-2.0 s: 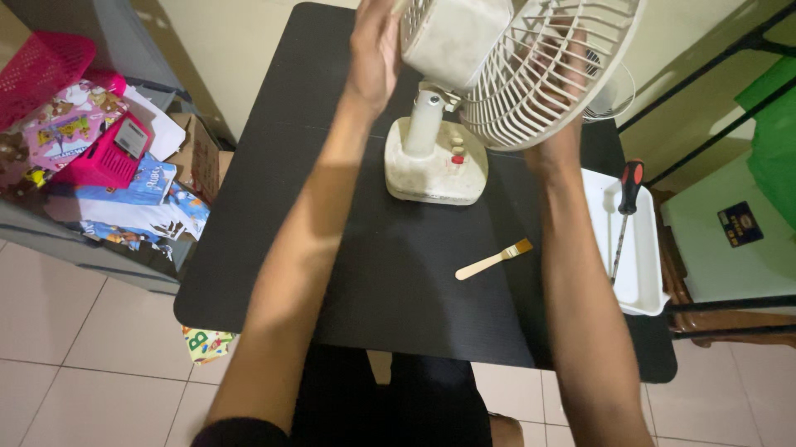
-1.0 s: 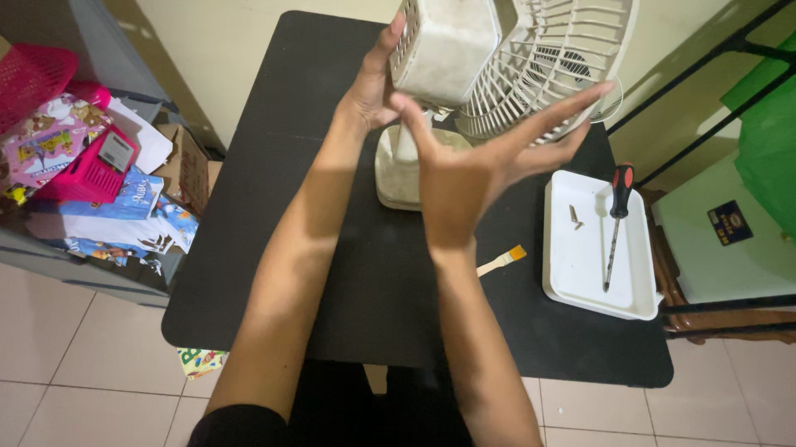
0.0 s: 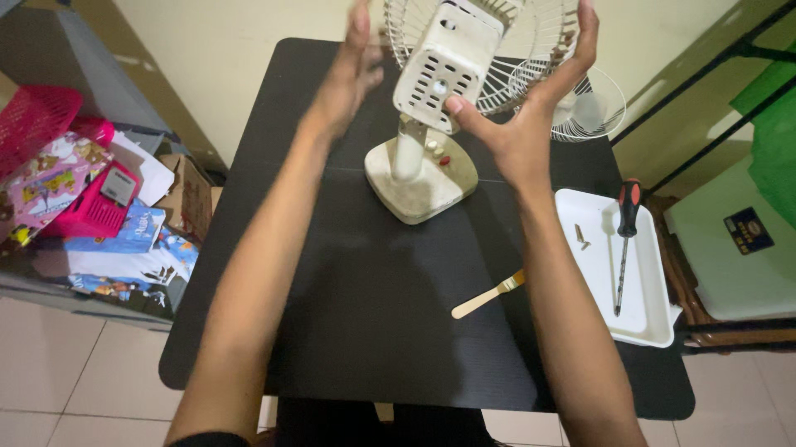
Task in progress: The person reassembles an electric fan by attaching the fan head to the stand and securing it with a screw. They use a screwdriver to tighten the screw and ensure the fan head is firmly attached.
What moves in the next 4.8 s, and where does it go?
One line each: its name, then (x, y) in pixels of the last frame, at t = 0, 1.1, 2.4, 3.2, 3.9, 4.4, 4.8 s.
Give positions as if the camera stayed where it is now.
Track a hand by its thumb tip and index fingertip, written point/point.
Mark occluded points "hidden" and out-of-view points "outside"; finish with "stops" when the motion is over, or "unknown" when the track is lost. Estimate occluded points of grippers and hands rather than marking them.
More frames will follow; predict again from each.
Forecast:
white electric desk fan: (448, 93) (416, 81) (416, 85) stops
left hand: (358, 28)/outside (363, 49)/(372, 33) (367, 63)/(401, 47) (323, 30)/(402, 26) (331, 25)/(387, 11) (351, 39)/(395, 25) (381, 66)/(394, 29)
right hand: (450, 108)/(587, 23) (415, 90)/(436, 26) (406, 110)/outside (412, 113)/(466, 5) (411, 107)/(471, 4) (396, 109)/(471, 15) (409, 122)/(480, 22)

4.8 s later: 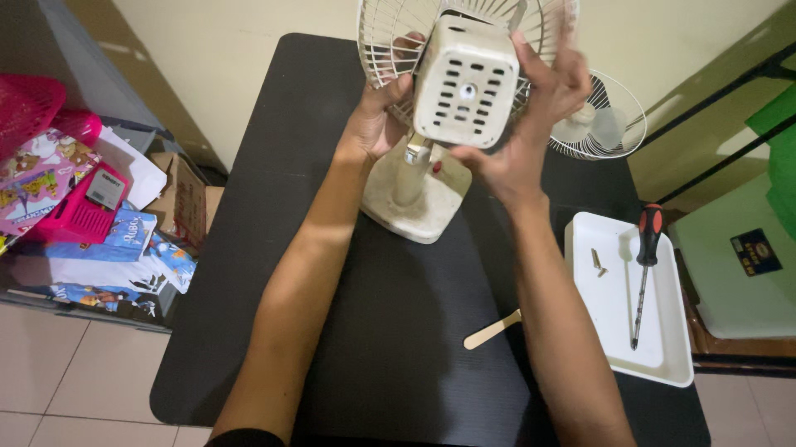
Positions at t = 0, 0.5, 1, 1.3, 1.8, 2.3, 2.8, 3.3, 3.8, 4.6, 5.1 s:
white electric desk fan: (448, 109) (447, 107) (447, 101) (448, 100) (450, 109) (470, 108) stops
left hand: (404, 83)/(418, 40) (404, 80)/(421, 39) (383, 36)/outside (505, 107)/outside (452, 94)/(427, 10) (469, 106)/(449, 16) (470, 108)/(457, 6) (467, 105)/(473, 27) (473, 107)/(473, 28) (485, 101)/(483, 22) (491, 92)/(483, 20)
right hand: (433, 147)/(524, 44) (422, 141)/(514, 29) (427, 133)/(512, 31) (441, 118)/(508, 39) (624, 40)/(537, 40) (550, 87)/(546, 75) (545, 94)/(571, 44) (528, 93)/(537, 79) (585, 103)/(553, 49) (578, 91)/(555, 70) (561, 93)/(545, 66)

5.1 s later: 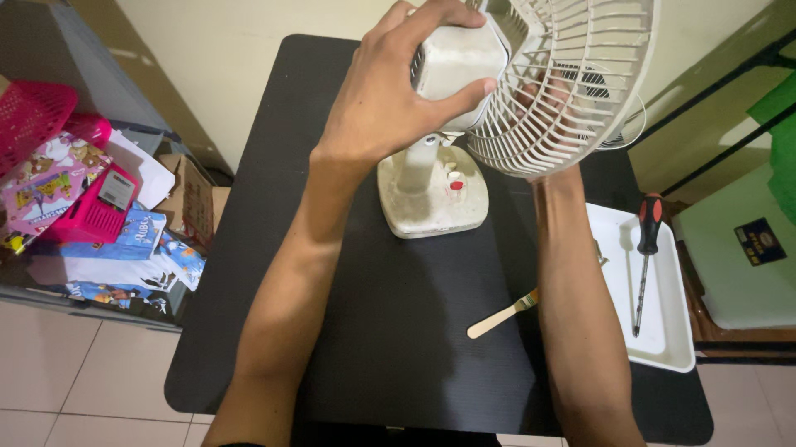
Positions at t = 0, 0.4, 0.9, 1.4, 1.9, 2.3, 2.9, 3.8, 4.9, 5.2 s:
white electric desk fan: (465, 104) (464, 107) (468, 108) (463, 109) (465, 106) (466, 107) (460, 109) (461, 103) (448, 109) (456, 113)
left hand: (486, 86)/(477, 17) (485, 91)/(473, 25) (487, 90)/(474, 28) (487, 93)/(478, 35) (472, 87)/(459, 25) (471, 91)/(459, 27) (475, 89)/(467, 30) (457, 107)/outside (368, 77)/(437, 61) (377, 83)/(437, 62)
right hand: (557, 88)/(541, 62) (556, 89)/(539, 64) (538, 83)/(536, 52) (523, 91)/(550, 36) (525, 88)/(557, 36) (560, 77)/(550, 31) (527, 62)/(524, 50) (561, 55)/(533, 55) (517, 84)/(520, 57) (598, 79)/(549, 62)

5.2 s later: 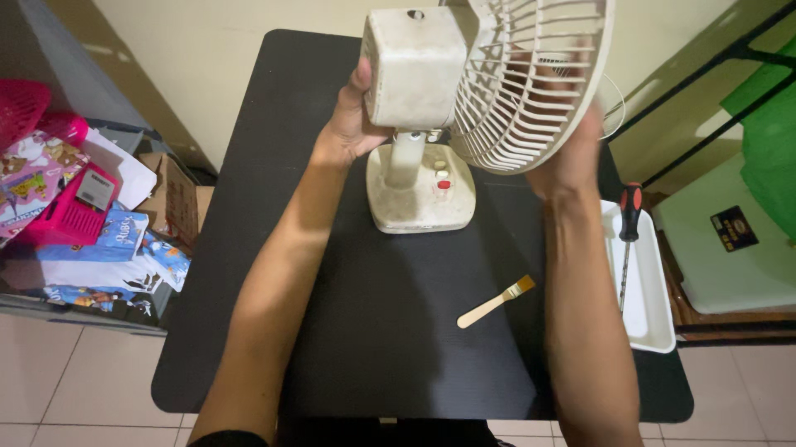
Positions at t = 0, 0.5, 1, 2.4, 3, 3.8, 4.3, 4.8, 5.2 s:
white electric desk fan: (439, 99) (439, 104) (443, 108) (449, 78) stops
left hand: (358, 69)/(419, 48) (360, 73)/(420, 53) (373, 94)/(391, 26) (413, 70)/(398, 1) (416, 61)/(407, 5) (415, 62)/(398, 10) (413, 57)/(401, 12) (421, 59)/(399, 13) (410, 60)/(405, 13)
right hand: (578, 61)/(529, 45) (524, 103)/(587, 95) (392, 127)/(554, 96) (465, 89)/(542, 2) (478, 59)/(599, 4) (484, 61)/(605, 2) (489, 53)/(600, 13) (496, 51)/(599, 20) (482, 58)/(593, 18)

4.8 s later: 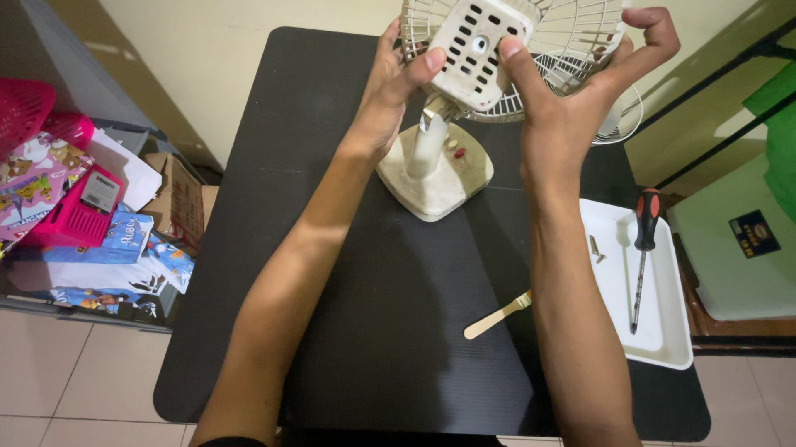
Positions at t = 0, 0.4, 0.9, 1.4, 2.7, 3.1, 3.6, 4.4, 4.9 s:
red and black screwdriver: (643, 255) (643, 255) (643, 255) (643, 255) (643, 255) (665, 238) (766, 226) outside (742, 23)
small metal screw: (601, 258) (601, 258) hidden hidden hidden hidden (626, 250) (571, 153) (511, 96)
left hand: (432, 65)/(409, 14) (420, 67)/(415, 14) (423, 64)/(395, 12) (411, 61)/(383, 6) (623, 260)/(641, 252) (617, 249)/(622, 236) (621, 242)/(622, 241) (552, 169)/(575, 141) (498, 112)/(519, 88)
right hand: (513, 58)/(627, 26) (497, 65)/(620, 24) (513, 61)/(627, 20) (621, 33)/(654, 18) (683, 220)/(708, 213) (652, 221)/(675, 213) (784, 187)/(785, 188) outside (742, 53)/(743, 19)

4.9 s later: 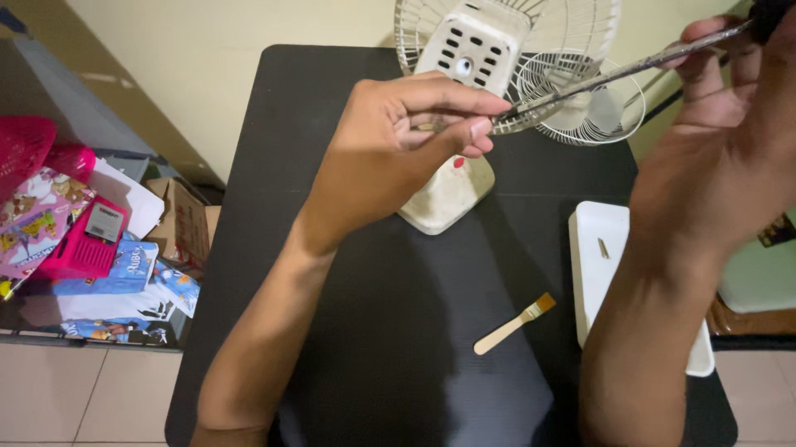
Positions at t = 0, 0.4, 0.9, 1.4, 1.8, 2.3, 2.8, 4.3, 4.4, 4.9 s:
white electric desk fan: (458, 81) (458, 81) (458, 81) (458, 81) (458, 81) (446, 106) (452, 94) (428, 71) stops
red and black screwdriver: (709, 40) (678, 60) (679, 63) (686, 63) (722, 53) (722, 49) (721, 35) (712, 15) (710, 11) (677, 20)
small metal screw: (490, 120) (473, 142) (485, 116) (462, 122) (532, 88) (528, 83) (528, 57) (524, 13) (524, 12) (499, 23)
left hand: (480, 134)/(500, 109) (468, 145)/(486, 119) (480, 134)/(493, 97) (429, 101)/(414, 76) (403, 196)/(398, 133) (420, 193)/(427, 158) (426, 182)/(426, 147) (440, 166)/(414, 126) (440, 166)/(414, 122) (425, 162)/(388, 141)
right hand: (715, 63)/(715, 30) (712, 71)/(691, 52) (717, 79)/(702, 53) (776, 78)/(715, 68) (788, 99)/(727, 87) (785, 104)/(722, 95) (779, 85)/(711, 81) (758, 39)/(705, 34) (755, 32)/(702, 33) (698, 6)/(672, 19)

